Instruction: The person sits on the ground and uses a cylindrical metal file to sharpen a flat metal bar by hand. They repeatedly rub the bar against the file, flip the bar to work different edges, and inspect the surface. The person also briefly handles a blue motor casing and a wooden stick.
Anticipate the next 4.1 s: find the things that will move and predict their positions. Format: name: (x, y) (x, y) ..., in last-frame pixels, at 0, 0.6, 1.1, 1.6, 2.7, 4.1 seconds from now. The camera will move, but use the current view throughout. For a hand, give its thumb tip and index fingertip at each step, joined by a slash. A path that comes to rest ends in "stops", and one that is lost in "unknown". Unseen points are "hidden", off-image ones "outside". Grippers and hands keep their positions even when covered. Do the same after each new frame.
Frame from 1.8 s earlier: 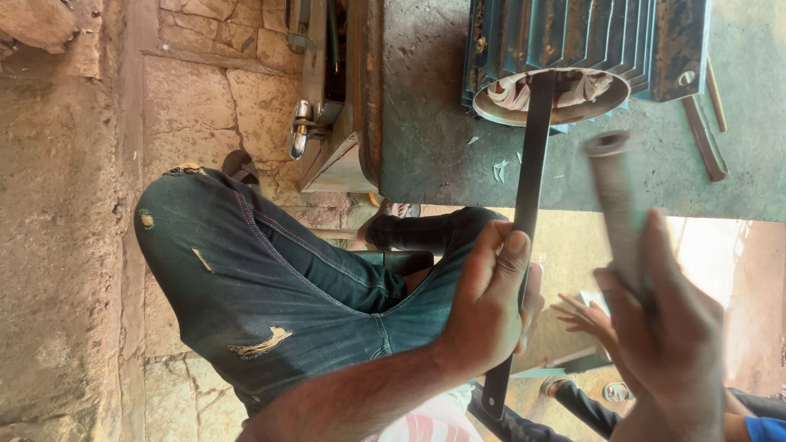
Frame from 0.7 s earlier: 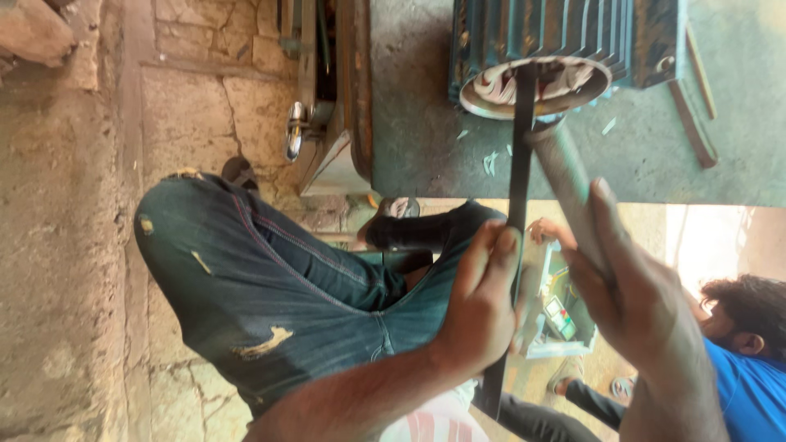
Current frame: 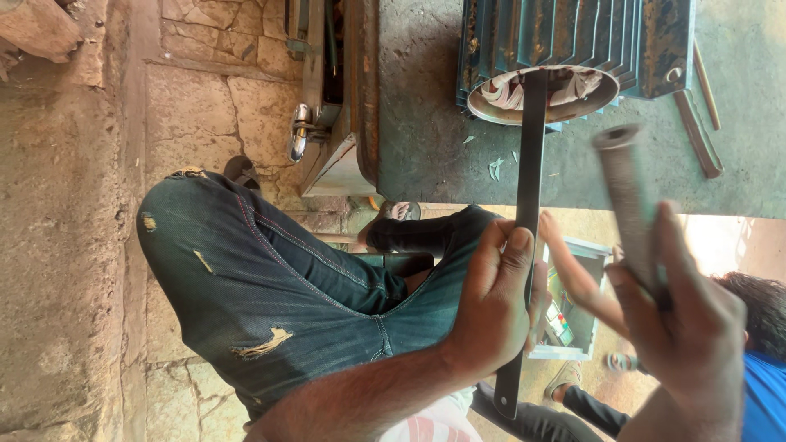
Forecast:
flat dark metal bar: (526, 228) (525, 231) (523, 228) (515, 238) (512, 242) (519, 229)
cylindrical metal pipe tool: (635, 219) (595, 217) (578, 203) (570, 206) (645, 221) (611, 230)
left hand: (522, 235)/(544, 247) (522, 236)/(540, 253) (524, 228)/(540, 251) (508, 246)/(527, 274) (503, 262)/(520, 283) (510, 231)/(531, 262)
right hand: (624, 272)/(667, 213) (598, 273)/(627, 202) (583, 262)/(612, 194) (573, 262)/(600, 191) (620, 268)/(680, 210) (586, 278)/(635, 222)

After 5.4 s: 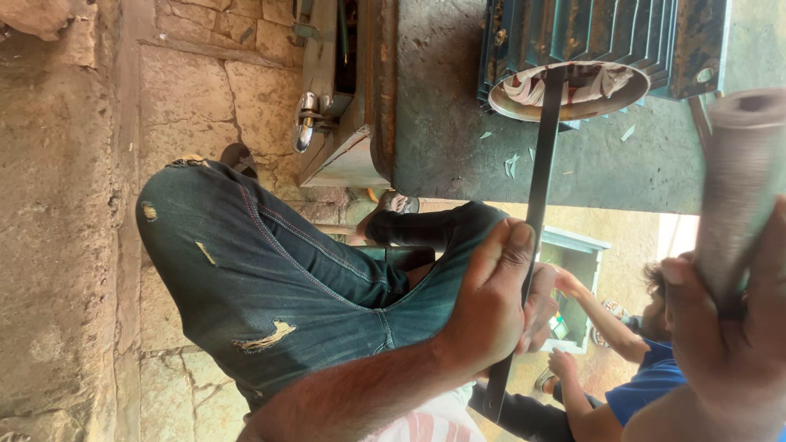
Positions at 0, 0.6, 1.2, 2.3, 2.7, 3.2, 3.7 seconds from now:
cylindrical metal pipe tool: (734, 206) (673, 207) (594, 206) (588, 186) (597, 202) (632, 200) (567, 208)
left hand: (523, 227)/(543, 263) (532, 233)/(546, 253) (530, 233)/(549, 254) (523, 231)/(537, 251) (525, 237)/(537, 247) (522, 236)/(535, 246) (522, 246)/(534, 254)
right hand: (668, 266)/(740, 209) (656, 270)/(704, 219) (590, 261)/(624, 198) (594, 244)/(642, 179) (586, 251)/(631, 190) (609, 250)/(669, 192) (558, 255)/(600, 197)

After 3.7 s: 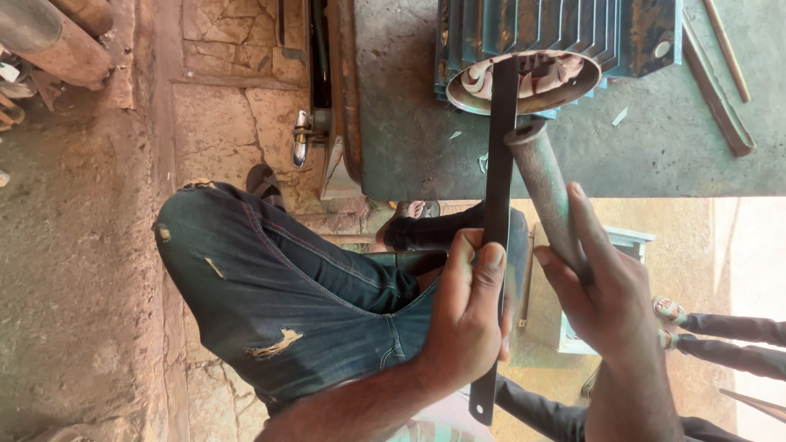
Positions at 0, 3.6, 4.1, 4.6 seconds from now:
flat dark metal bar: (496, 231) hidden hidden (368, 160)
cylindrical metal pipe tool: (551, 204) (585, 247) stops
right hand: (546, 252)/(583, 191) (553, 306)/(605, 252) (553, 304)/(604, 249) (546, 303)/(611, 249)

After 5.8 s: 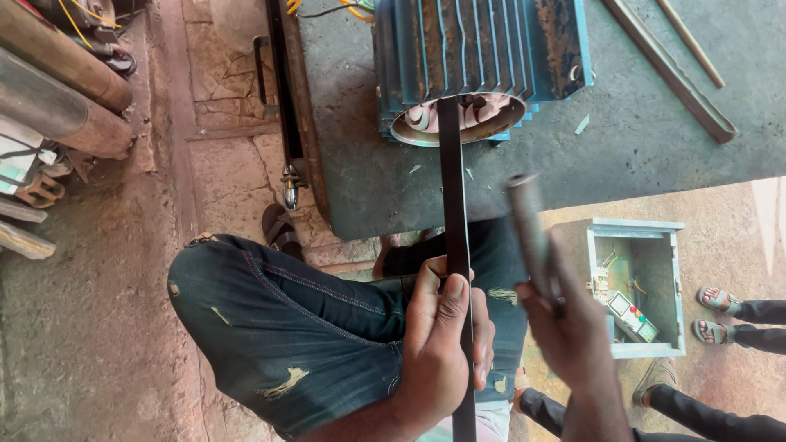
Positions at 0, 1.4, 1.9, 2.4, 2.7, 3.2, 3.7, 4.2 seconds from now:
flat dark metal bar: (458, 260) (449, 269) (435, 266) (440, 268) (520, 307) (554, 304) stops
cylindrical metal pipe tool: (536, 243) (493, 222) (561, 210) (507, 232) (590, 243) (626, 243) (626, 246) (617, 254)
left hand: (453, 275)/(476, 283) (448, 286)/(466, 294) (431, 285)/(455, 288) (435, 316)/(454, 315) (506, 355)/(509, 352) (407, 187)/(357, 114) (439, 127)/outside (455, 106)/(418, 38)
right hand: (526, 290)/(559, 237) (488, 273)/(514, 210) (526, 265)/(576, 207) (486, 285)/(511, 229) (516, 307)/(539, 268) (552, 293)/(565, 269) (556, 298)/(572, 281) (553, 298)/(570, 279)

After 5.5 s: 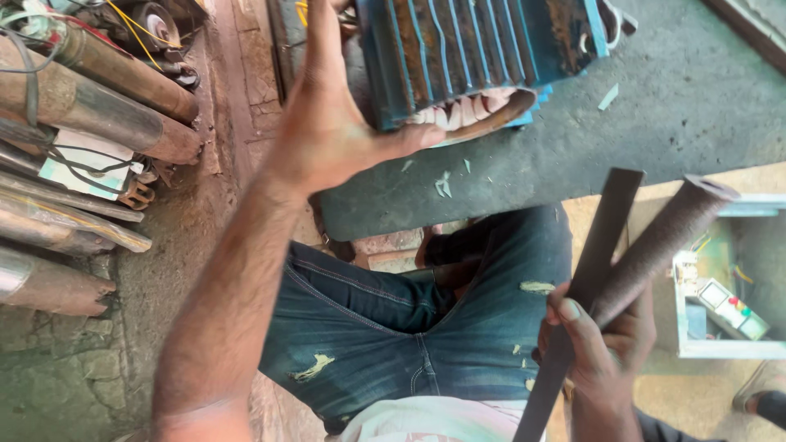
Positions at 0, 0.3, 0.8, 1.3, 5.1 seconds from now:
flat dark metal bar: (575, 313) (566, 310) (568, 312) (581, 306) (529, 301)
cylindrical metal pipe tool: (648, 252) (632, 254) (631, 257) (643, 257) (577, 252)
blue finned motor casing: (464, 59) (470, 67) (568, 58) (420, 71) (444, 25)
left hand: (437, 147)/outside (394, 152)/outside (618, 116)/(557, 50) (446, 75)/(418, 10) outside
right hand: (565, 300)/(592, 272) (559, 303)/(583, 270) (563, 305)/(583, 274) (571, 299)/(591, 273) (519, 303)/(535, 275)

